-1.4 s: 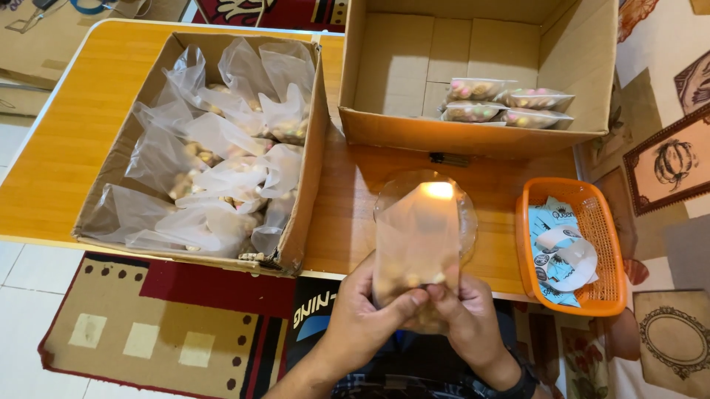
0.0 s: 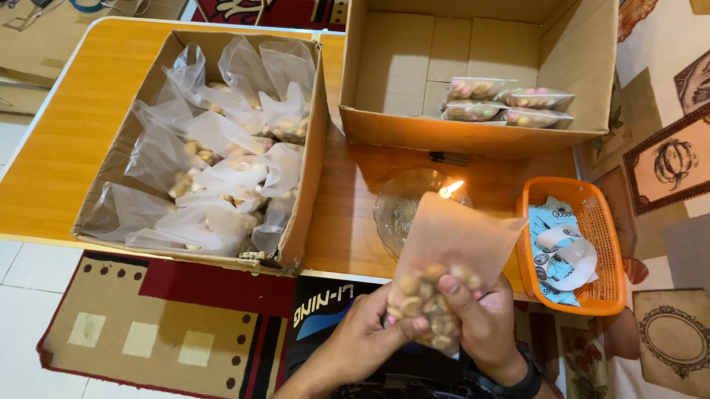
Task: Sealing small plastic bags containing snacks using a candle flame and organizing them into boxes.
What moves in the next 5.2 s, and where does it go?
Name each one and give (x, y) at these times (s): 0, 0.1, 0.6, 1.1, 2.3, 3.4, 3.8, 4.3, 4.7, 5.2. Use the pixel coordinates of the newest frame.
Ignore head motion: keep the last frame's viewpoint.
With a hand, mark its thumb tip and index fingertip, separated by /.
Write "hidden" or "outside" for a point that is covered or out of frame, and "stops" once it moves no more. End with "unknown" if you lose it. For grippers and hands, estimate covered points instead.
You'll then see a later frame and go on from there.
clear plastic bag of snacks: (446, 272) (446, 277) (435, 286) (438, 295) (431, 293) (461, 303) (463, 301) (460, 304) (451, 304) (430, 294)
light blue paper label: hidden hidden hidden hidden hidden hidden hidden (561, 281) (594, 268) (521, 252)
curled white sticker strip: (568, 257) (568, 257) (568, 257) (568, 257) (568, 257) (568, 257) (586, 233) (577, 226) stops
left hand: (429, 321)/(435, 297) (410, 313)/(434, 312) (435, 335)/(440, 294) (443, 362)/(447, 313) (425, 340)/(428, 310) (458, 347)/(459, 320) (463, 345)/(464, 317) (456, 347)/(457, 321) (449, 354)/(447, 309) (422, 337)/(418, 299)
right hand: (446, 278)/(448, 262) (445, 277)/(445, 258) (461, 268)/(439, 263) (506, 226)/(467, 215) (563, 209)/(557, 210) (574, 286)/(564, 269) (563, 282)/(567, 258) (583, 275)/(577, 271) (593, 269)/(597, 246) (522, 256)/(507, 224)

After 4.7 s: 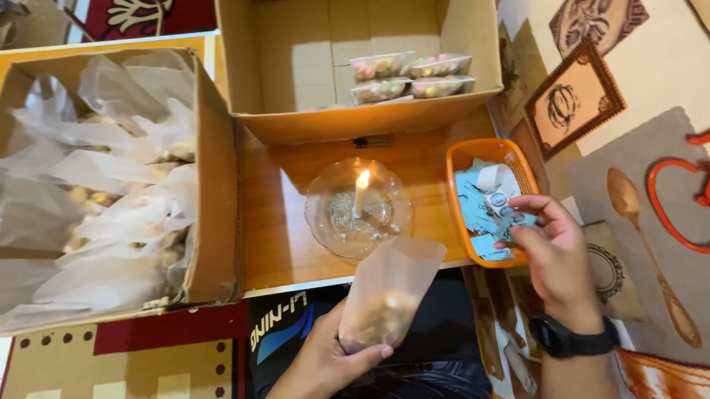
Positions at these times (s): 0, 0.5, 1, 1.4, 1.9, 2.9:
clear plastic bag of snacks: (387, 296) (363, 293) (338, 293) (335, 291) (333, 297) (331, 296)
light blue paper label: (514, 226) (423, 238) (351, 249) (335, 282) (327, 305) (335, 311)
left hand: (391, 348)/(386, 302) (361, 339)/(352, 300) (334, 339)/(326, 297) (336, 333)/(326, 292) (342, 337)/(344, 306) (312, 327)/(343, 310)
right hand: (513, 227)/(512, 205) (426, 241)/(404, 213) (370, 249)/(332, 222) (345, 276)/(340, 267) (344, 275)/(367, 280) (343, 293)/(365, 290)

